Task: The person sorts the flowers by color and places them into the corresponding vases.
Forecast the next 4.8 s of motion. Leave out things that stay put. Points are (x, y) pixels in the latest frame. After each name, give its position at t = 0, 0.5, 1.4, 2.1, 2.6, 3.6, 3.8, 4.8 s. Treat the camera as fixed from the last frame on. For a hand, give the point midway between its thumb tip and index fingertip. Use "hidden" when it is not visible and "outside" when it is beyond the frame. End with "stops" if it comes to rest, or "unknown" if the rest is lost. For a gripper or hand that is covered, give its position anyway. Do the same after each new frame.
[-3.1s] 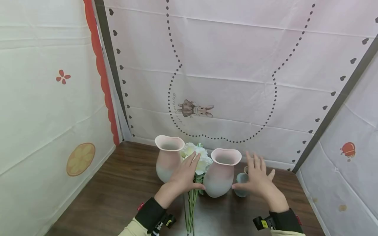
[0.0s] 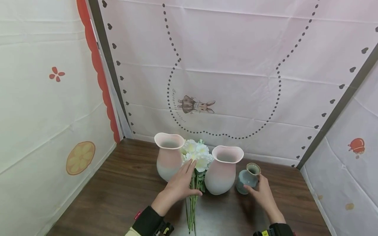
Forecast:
left hand: (192, 175) (192, 175) (186, 179) (185, 183) (185, 185) (184, 187) stops

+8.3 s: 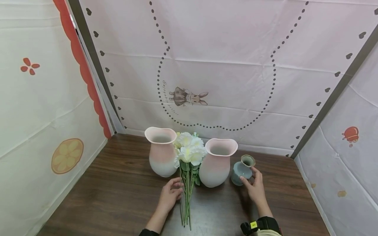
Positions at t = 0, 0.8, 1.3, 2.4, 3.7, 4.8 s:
yellow artificial flower: (178, 141) (179, 130) (180, 120) (182, 111) (175, 97) (152, 57)
left hand: (175, 183) (176, 177) (177, 174) (176, 170) (172, 164) (159, 141)

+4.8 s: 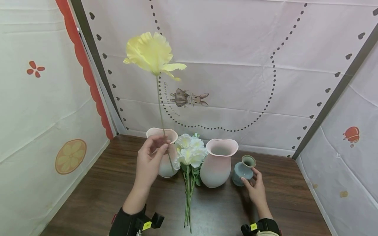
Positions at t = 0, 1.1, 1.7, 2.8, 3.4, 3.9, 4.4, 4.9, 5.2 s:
yellow artificial flower: (154, 59) (126, 19) (134, 38) (139, 55) (144, 66) (142, 126) (135, 129) (130, 129) (130, 129)
left hand: (160, 141) (149, 116) (147, 118) (149, 124) (149, 127) (142, 131) (138, 136) (137, 141) (138, 144)

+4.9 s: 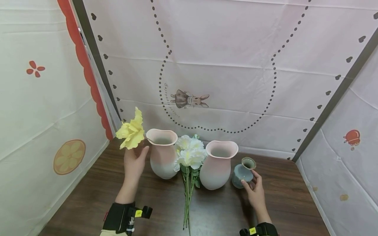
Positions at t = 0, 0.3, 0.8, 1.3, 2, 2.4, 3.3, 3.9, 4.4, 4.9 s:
left hand: (137, 142) (138, 145) (138, 148) (140, 152) (142, 157) (144, 160) (151, 164) (162, 166) (167, 171) (169, 173)

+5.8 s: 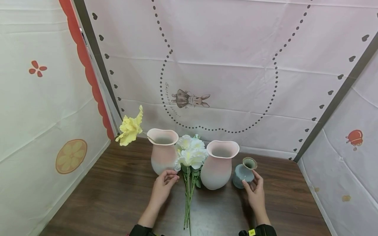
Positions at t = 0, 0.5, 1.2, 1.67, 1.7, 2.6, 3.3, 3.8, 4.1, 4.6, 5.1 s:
left hand: (170, 174) (170, 175) (171, 175) (174, 176) (174, 176) (178, 181) (180, 183) stops

